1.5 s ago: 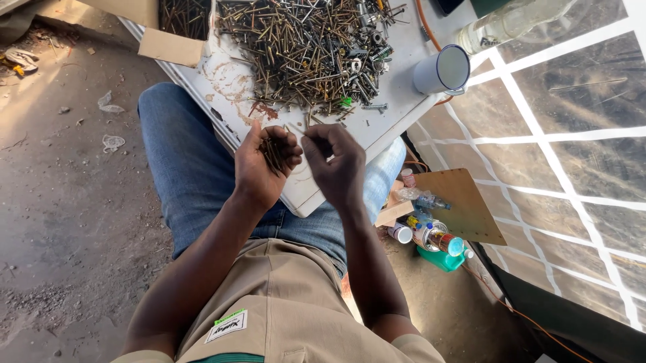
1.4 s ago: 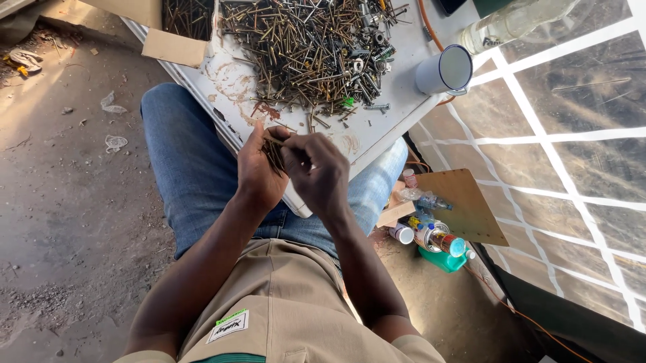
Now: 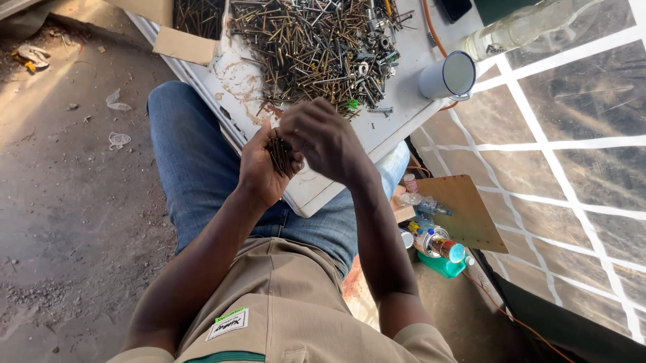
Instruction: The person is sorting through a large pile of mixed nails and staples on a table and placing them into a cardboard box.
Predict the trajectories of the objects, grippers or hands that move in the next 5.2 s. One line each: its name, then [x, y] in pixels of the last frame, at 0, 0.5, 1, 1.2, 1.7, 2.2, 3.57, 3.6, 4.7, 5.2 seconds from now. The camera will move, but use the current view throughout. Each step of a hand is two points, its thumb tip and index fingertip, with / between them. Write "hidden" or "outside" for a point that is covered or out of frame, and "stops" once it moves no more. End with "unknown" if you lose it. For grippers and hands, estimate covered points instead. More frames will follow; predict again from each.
left hand: [266, 121]/[289, 135] [255, 122]/[279, 132] [255, 123]/[280, 128] [247, 122]/[270, 129] [253, 119]/[278, 129] [267, 120]/[290, 128] [263, 116]/[281, 126] stops
right hand: [282, 133]/[282, 140] [285, 169]/[299, 170] [279, 158]/[284, 156] [306, 124]/[312, 127] [311, 98]/[311, 97] [331, 91]/[340, 81] [334, 97]/[335, 95] [336, 97]/[338, 94] [306, 106]/[313, 113] [309, 109]/[310, 113]

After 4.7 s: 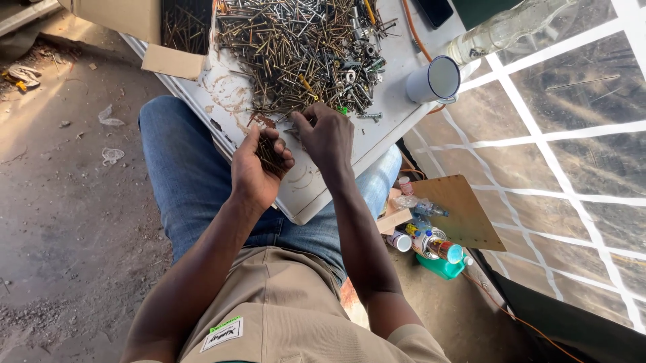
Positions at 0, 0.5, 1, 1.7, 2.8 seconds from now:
right hand: [296, 115]/[303, 121] [299, 118]/[300, 121] [311, 103]/[326, 92] [300, 96]/[301, 85] [288, 139]/[293, 140]

